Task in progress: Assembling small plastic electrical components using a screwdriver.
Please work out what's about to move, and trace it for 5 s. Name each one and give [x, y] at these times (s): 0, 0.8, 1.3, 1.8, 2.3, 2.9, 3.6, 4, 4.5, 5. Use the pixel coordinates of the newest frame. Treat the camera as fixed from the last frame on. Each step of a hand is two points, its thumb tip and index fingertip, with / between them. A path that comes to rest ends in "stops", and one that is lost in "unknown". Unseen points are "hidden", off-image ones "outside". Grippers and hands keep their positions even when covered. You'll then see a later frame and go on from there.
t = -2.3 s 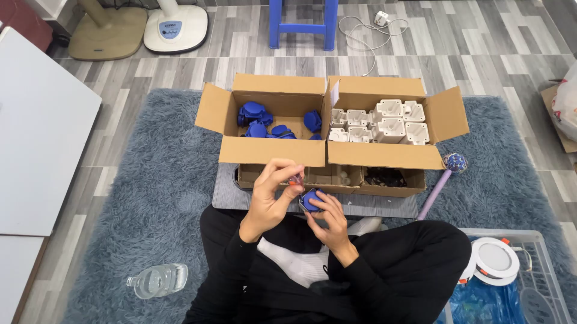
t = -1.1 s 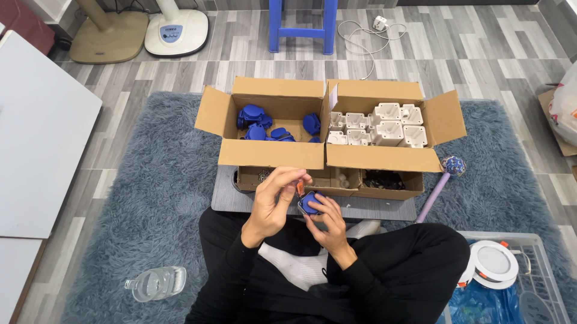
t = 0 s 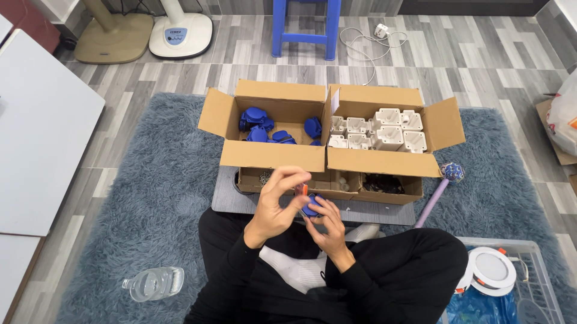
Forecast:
left hand: [309, 197]/[312, 174] [306, 190]/[312, 172] [301, 187]/[313, 169] [302, 185]/[312, 171] [313, 196]/[312, 171] [302, 187]/[311, 170] [305, 190]/[315, 173] [302, 188]/[314, 173] [311, 197]/[314, 174] [311, 194]/[314, 175]

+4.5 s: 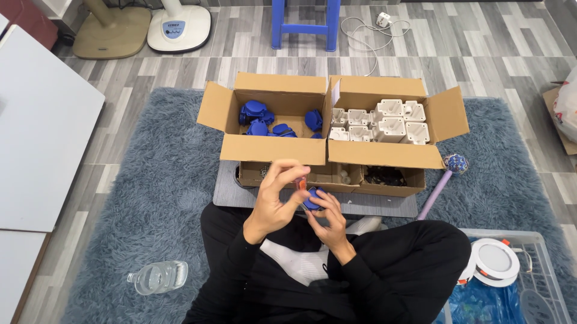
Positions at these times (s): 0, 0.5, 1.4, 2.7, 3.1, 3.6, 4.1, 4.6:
orange-handled screwdriver: [301, 184] [301, 184] [288, 183] [312, 315] stops
assembled white socket with blue cap: [313, 200] [312, 199] [313, 199] [314, 206] [307, 232] [312, 242] [313, 256] [317, 252]
left hand: [310, 191]/[312, 168] [310, 189]/[312, 169] [303, 195]/[291, 159] [309, 260]/[313, 248] [287, 232]/[303, 225] [306, 257]/[305, 229] [304, 250]/[314, 238] [314, 272]/[313, 238]
right hand: [306, 210]/[312, 214] [306, 210]/[312, 214] [307, 210]/[312, 214] [305, 212]/[306, 206] [299, 247]/[304, 236] [312, 257]/[321, 222] [317, 275]/[313, 247] [322, 262]/[322, 237]

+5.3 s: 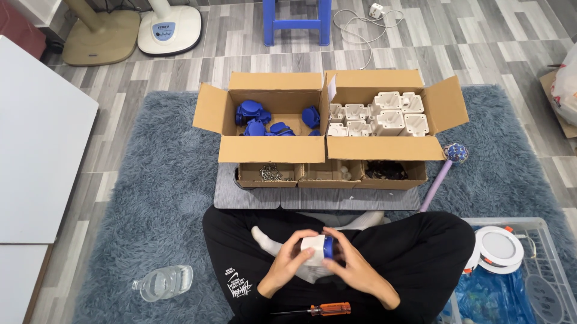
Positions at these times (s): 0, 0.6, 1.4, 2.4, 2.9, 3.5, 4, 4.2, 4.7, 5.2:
assembled white socket with blue cap: [317, 248] [318, 257] [321, 253] [327, 256] [324, 254] [324, 258] [326, 252] [325, 255] [322, 252] [320, 257]
left hand: [311, 253]/[315, 235] [303, 242]/[318, 241] [306, 245]/[314, 241] [311, 256]/[316, 243] [318, 272]/[315, 242] [312, 254]/[319, 245] [319, 276]/[317, 240] [314, 261]/[316, 239] [317, 271]/[315, 239] [311, 252]/[318, 243]
right hand: [324, 264]/[325, 229] [327, 274]/[316, 248] [323, 269]/[323, 236] [331, 272]/[327, 240] [325, 269]/[328, 233] [326, 274]/[323, 243] [329, 259]/[327, 235] [326, 270]/[326, 237] [326, 269]/[327, 232] [326, 274]/[323, 243]

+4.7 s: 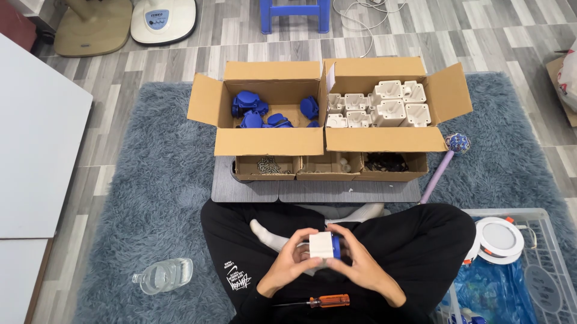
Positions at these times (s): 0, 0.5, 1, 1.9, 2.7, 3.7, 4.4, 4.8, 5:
assembled white socket with blue cap: [324, 246] [322, 251] [327, 249] [421, 280] hidden [490, 317] stops
left hand: [319, 264]/[316, 233] [312, 246]/[320, 237] [328, 269]/[325, 239] [371, 294]/[375, 259] [349, 271]/[351, 255] [98, 267]/[96, 283] [291, 121]/[274, 113] [292, 133]/[277, 128] [288, 125]/[277, 126]
right hand: [328, 263]/[329, 226] [327, 268]/[324, 237] [335, 252]/[330, 232] [416, 290]/[421, 266] [499, 310]/[502, 306] [575, 271]/[572, 291] [431, 195]/[439, 201] [430, 194]/[437, 200] [432, 188]/[435, 193]

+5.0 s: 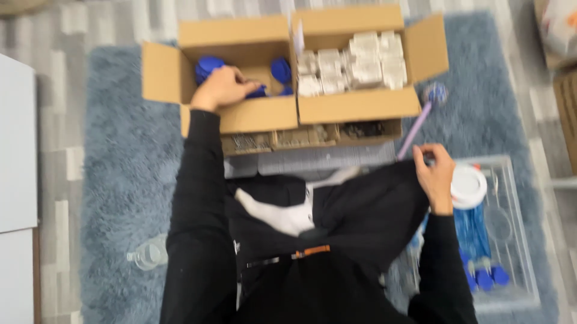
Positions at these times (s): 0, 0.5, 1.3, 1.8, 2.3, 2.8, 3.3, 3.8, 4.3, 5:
blue socket cap with dark insert: hidden [244, 129] [287, 176] [291, 170] [289, 164] stops
black rubber gasket: hidden hidden hidden hidden hidden [369, 123] [349, 156] [298, 179] [294, 171] [292, 158]
left hand: [258, 87]/[245, 87] [250, 138]/[232, 124] [290, 188]/[287, 173] [286, 179]/[291, 166] [287, 175]/[289, 159] [287, 175]/[289, 160] [288, 178]/[283, 160] [290, 189]/[289, 183] [288, 180]/[288, 181] [285, 165]/[287, 165]
right hand: [415, 148]/[418, 153] [348, 128]/[354, 128] [340, 121]/[351, 115] [349, 128]/[362, 115] [362, 128]/[372, 118] [370, 126]/[367, 119] [350, 155]/[344, 152] [309, 186]/[305, 179] [304, 180]/[303, 177] [302, 166]/[299, 166]

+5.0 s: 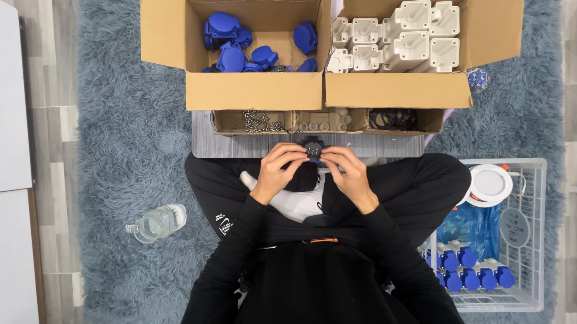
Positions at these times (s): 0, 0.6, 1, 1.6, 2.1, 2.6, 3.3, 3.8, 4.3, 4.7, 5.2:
blue socket cap with dark insert: [313, 151] [314, 152] [313, 155] [312, 155] [311, 152] [309, 151] [309, 153] [305, 156] [290, 178] [293, 178] [296, 177]
black rubber gasket: [313, 148] [314, 152] [313, 154] [312, 154] [311, 151] [309, 150] [309, 152] [305, 155] [290, 176] [292, 176] [296, 175]
white plastic socket housing: [408, 50] [408, 50] [408, 50] [408, 50] [408, 50] [408, 50] [408, 50] [408, 50] [410, 47] [409, 50] [424, 99]
left hand: [305, 156]/[307, 157] [306, 158]/[308, 160] [306, 163]/[307, 165] [314, 167]/[304, 146] [313, 163]/[301, 141] [312, 162]/[299, 141] [312, 164]/[299, 144] [312, 167]/[301, 141] [299, 188]/[284, 163] [299, 192]/[293, 160] [304, 193]/[296, 157]
right hand: [324, 158]/[321, 157] [325, 158]/[321, 158] [323, 164]/[322, 163] [323, 164]/[322, 162] [322, 159]/[321, 159] [320, 158]/[319, 158] [319, 161]/[318, 160] [384, 93]/[391, 91] [396, 51]/[412, 54] [417, 56]/[421, 59] [471, 116]/[440, 94]

